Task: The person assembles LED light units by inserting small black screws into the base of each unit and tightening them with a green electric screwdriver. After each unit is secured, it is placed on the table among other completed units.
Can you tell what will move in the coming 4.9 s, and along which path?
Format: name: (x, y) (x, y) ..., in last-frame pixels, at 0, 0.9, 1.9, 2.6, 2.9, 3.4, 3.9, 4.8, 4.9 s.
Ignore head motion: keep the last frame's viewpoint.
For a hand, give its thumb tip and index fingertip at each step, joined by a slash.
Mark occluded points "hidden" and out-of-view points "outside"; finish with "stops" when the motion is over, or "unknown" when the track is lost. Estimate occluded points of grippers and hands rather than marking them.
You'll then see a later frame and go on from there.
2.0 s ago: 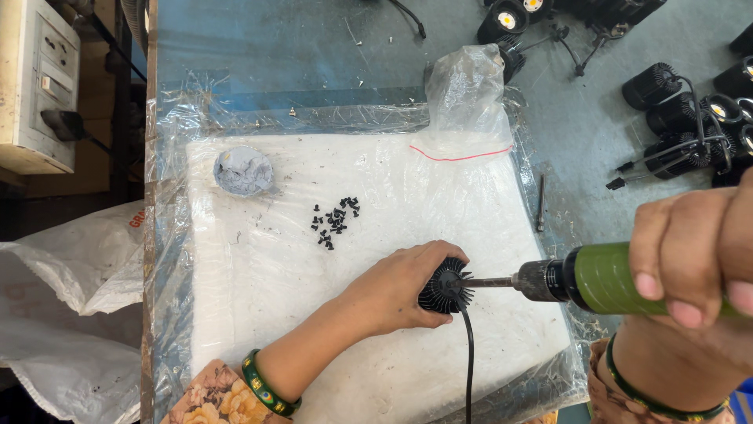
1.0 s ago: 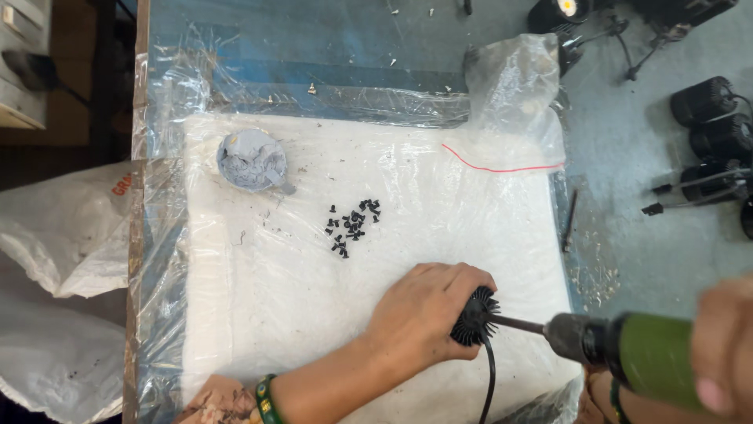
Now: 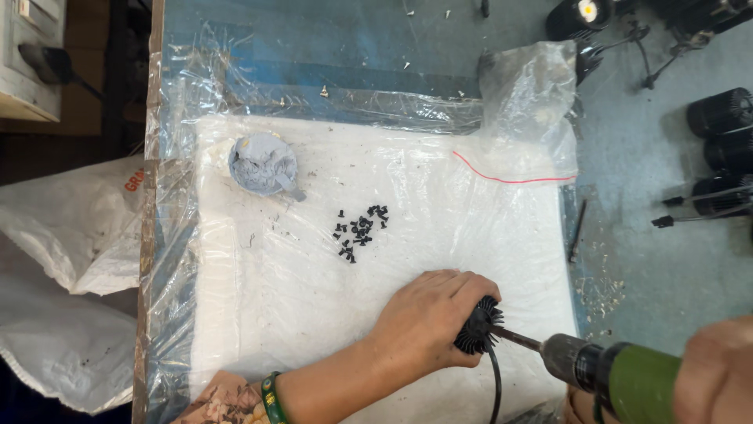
green electric screwdriver: (665, 340) (748, 293) hidden (690, 117) stops
black LED light unit with cable: (476, 325) (455, 304) (452, 305) (464, 339) (465, 337) (466, 345) (467, 352) (472, 364) (469, 361)
left hand: (478, 361)/(490, 298) (458, 338)/(472, 280) (453, 347)/(476, 268) (451, 362)/(488, 287) (452, 364)/(487, 283) (456, 367)/(501, 285) (451, 380)/(509, 298) (468, 362)/(515, 311) (462, 371)/(512, 309)

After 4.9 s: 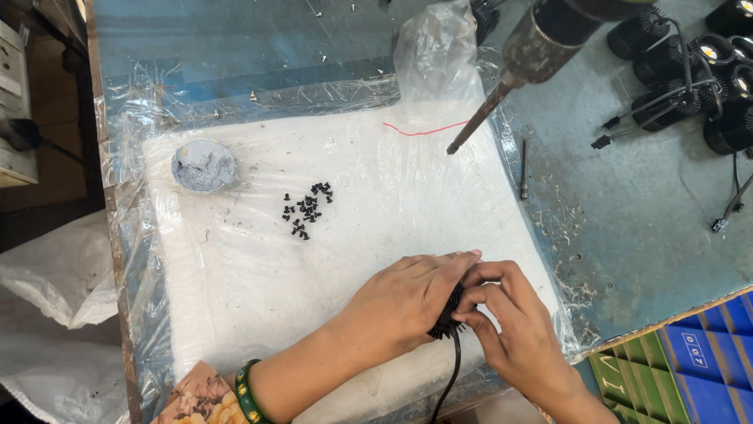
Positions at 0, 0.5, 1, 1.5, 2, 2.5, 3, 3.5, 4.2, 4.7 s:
black LED light unit with cable: (448, 313) (450, 315) (455, 318) (459, 324) (459, 322) (452, 317) (451, 317) (455, 327) stops
left hand: (445, 325)/(470, 251) (448, 316)/(473, 256) (454, 312)/(474, 263) (455, 313)/(481, 257) (455, 313)/(481, 254) (452, 307)/(474, 247) (451, 311)/(473, 247) stops

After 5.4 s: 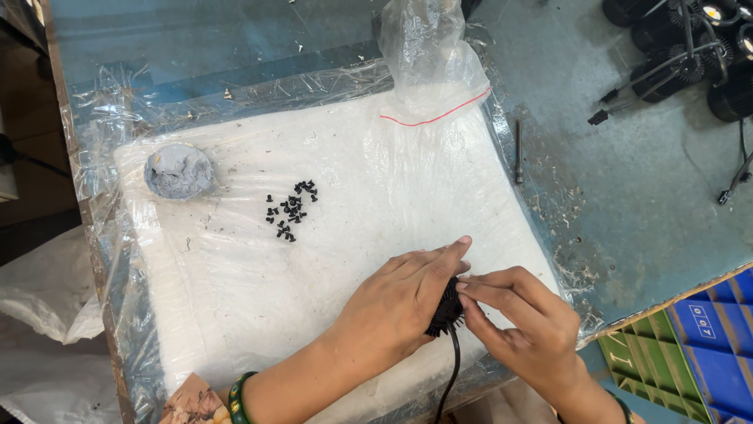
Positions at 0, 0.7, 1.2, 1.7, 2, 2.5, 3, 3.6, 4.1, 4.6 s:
black LED light unit with cable: (446, 309) (456, 328) (459, 330) (442, 295) (432, 291) (424, 287) (416, 265) (455, 285) (641, 147) (719, 99)
left hand: (443, 320)/(463, 239) (460, 326)/(490, 270) (464, 328)/(494, 273) (447, 335)/(456, 254) (439, 330)/(447, 265) (427, 328)/(440, 259) (439, 292)/(424, 237) (410, 313)/(399, 233) (394, 268)/(385, 232) (415, 285)/(420, 257)
right hand: (466, 297)/(468, 283) (465, 333)/(477, 321) (471, 329)/(474, 331) (473, 314)/(491, 301) (463, 308)/(473, 303) (481, 316)/(474, 315) (441, 319)/(463, 267) (437, 307)/(471, 254) (630, 161)/(687, 124) (569, 73)/(569, 65)

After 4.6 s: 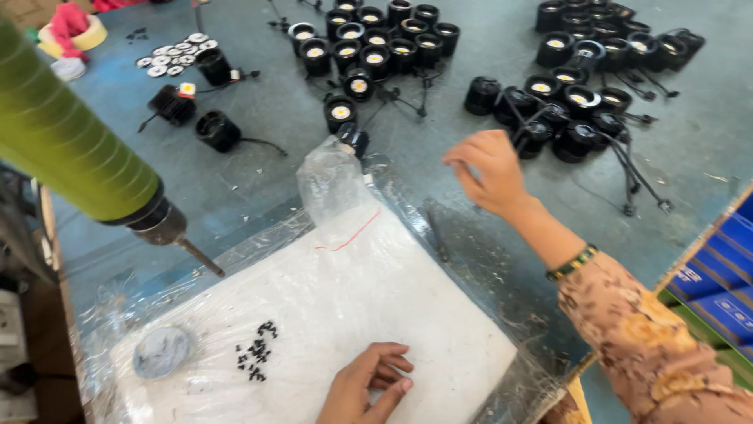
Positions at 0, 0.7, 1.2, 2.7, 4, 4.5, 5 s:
black LED light unit with cable: (352, 141) (398, 122) (466, 227) (386, 374) (366, 405) (365, 410) (366, 396)
left hand: (405, 380)/(403, 349) (423, 379)/(423, 356) (402, 362)/(407, 339) (429, 408)/(396, 331) (413, 352)/(428, 334) (420, 366)/(433, 351) (403, 368)/(424, 351)
right hand: (455, 163)/(450, 159) (408, 144)/(412, 100) (457, 247)/(475, 182) (453, 283)/(422, 270) (409, 359)/(404, 321) (417, 379)/(410, 344) (410, 381)/(404, 343)

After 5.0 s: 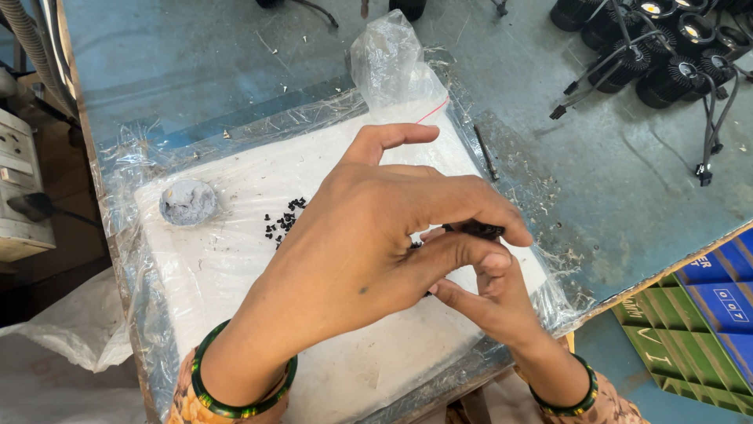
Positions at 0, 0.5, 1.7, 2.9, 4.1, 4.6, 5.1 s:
black LED light unit with cable: (424, 271) (424, 257) (406, 270) (402, 271) (428, 280) (419, 277) (417, 262)
left hand: (477, 248)/(508, 234) (493, 260)/(505, 240) (393, 265)/(397, 227) (400, 275)/(402, 235) (493, 225)/(510, 205) (498, 238)/(520, 224) (509, 273)/(528, 260)
right hand: (431, 286)/(434, 250) (437, 286)/(439, 261) (407, 304)/(416, 270) (405, 302)/(415, 274) (450, 224)/(444, 194) (423, 269)/(419, 242) (422, 282)/(419, 249)

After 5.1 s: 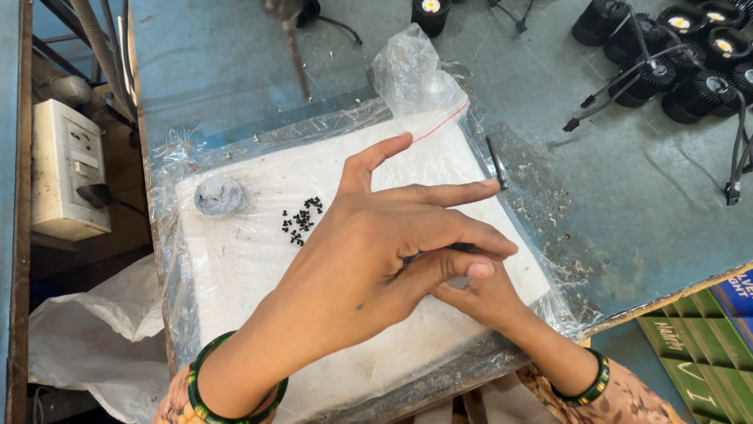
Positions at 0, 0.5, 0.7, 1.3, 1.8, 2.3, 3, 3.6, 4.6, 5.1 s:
black LED light unit with cable: (418, 261) (415, 270) (415, 273) (417, 279) (422, 281) (422, 283) (421, 284) (428, 288) (428, 266) (423, 274)
left hand: (484, 268)/(503, 257) (405, 267)/(406, 231) (407, 274)/(412, 246) (420, 297)/(420, 262) (429, 299)/(424, 262) (429, 301)/(422, 272) (421, 292)/(413, 265) (432, 304)/(424, 273) (314, 199)/(312, 194) (314, 227)/(318, 221)
right hand: (429, 286)/(428, 254) (434, 303)/(435, 269) (430, 301)/(429, 270) (434, 307)/(436, 275) (443, 310)/(445, 278) (443, 313)/(443, 284) (437, 324)/(436, 286) (447, 327)/(447, 296) (444, 289)/(430, 282) (435, 306)/(426, 253)

